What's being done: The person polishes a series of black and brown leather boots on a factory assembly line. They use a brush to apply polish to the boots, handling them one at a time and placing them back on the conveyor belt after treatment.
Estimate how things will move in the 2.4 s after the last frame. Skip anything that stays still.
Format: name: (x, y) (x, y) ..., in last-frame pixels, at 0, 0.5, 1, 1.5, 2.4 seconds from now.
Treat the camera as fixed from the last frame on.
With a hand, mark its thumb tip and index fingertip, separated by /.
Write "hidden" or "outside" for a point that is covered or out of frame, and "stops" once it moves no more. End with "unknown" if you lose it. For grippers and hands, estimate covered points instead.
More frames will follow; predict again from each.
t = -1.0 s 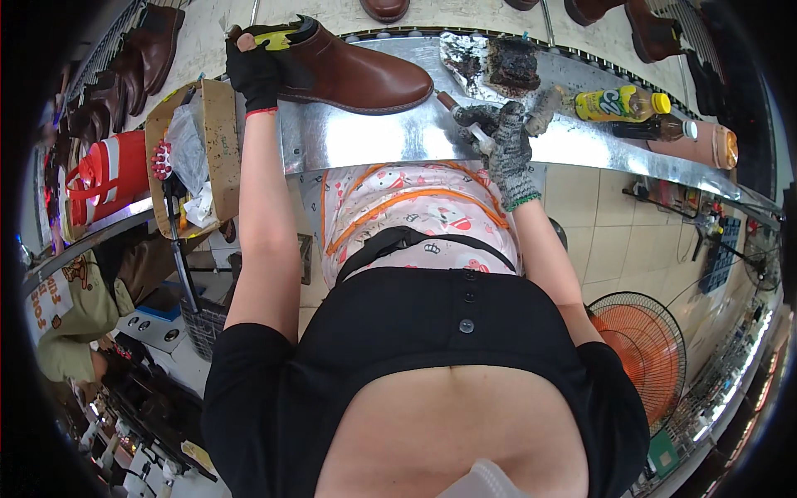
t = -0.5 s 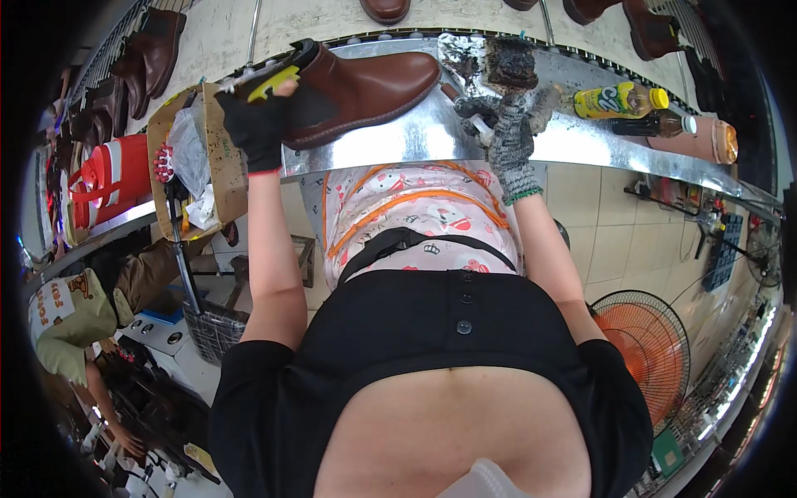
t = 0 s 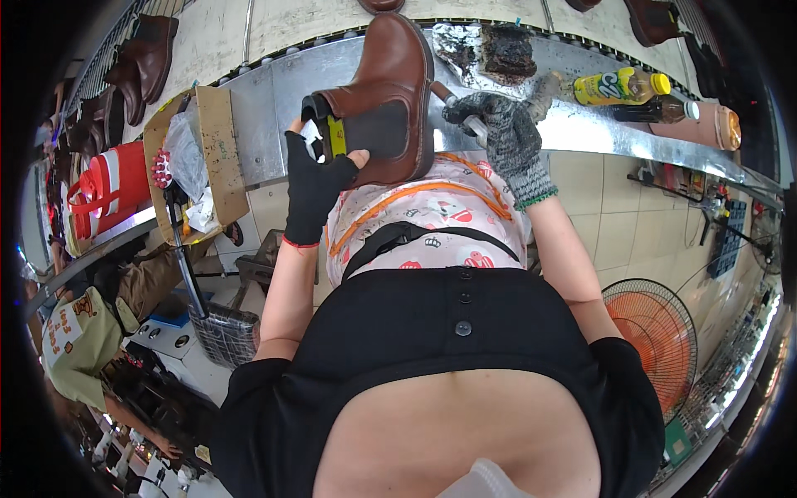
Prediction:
brown leather Chelsea boot: (384, 110) (394, 107) (400, 98) (396, 81) (367, 98)
small polish brush: (456, 107) (464, 131) (494, 151) (496, 145) (525, 102)
left hand: (361, 150)/(319, 112) (381, 157)/(365, 125) (382, 131)/(376, 114) (355, 108)/(369, 99) (359, 127)/(340, 111)
right hand: (473, 108)/(455, 110) (492, 148)/(475, 141) (516, 190)/(500, 178) (510, 206)/(500, 183) (517, 123)/(533, 97)

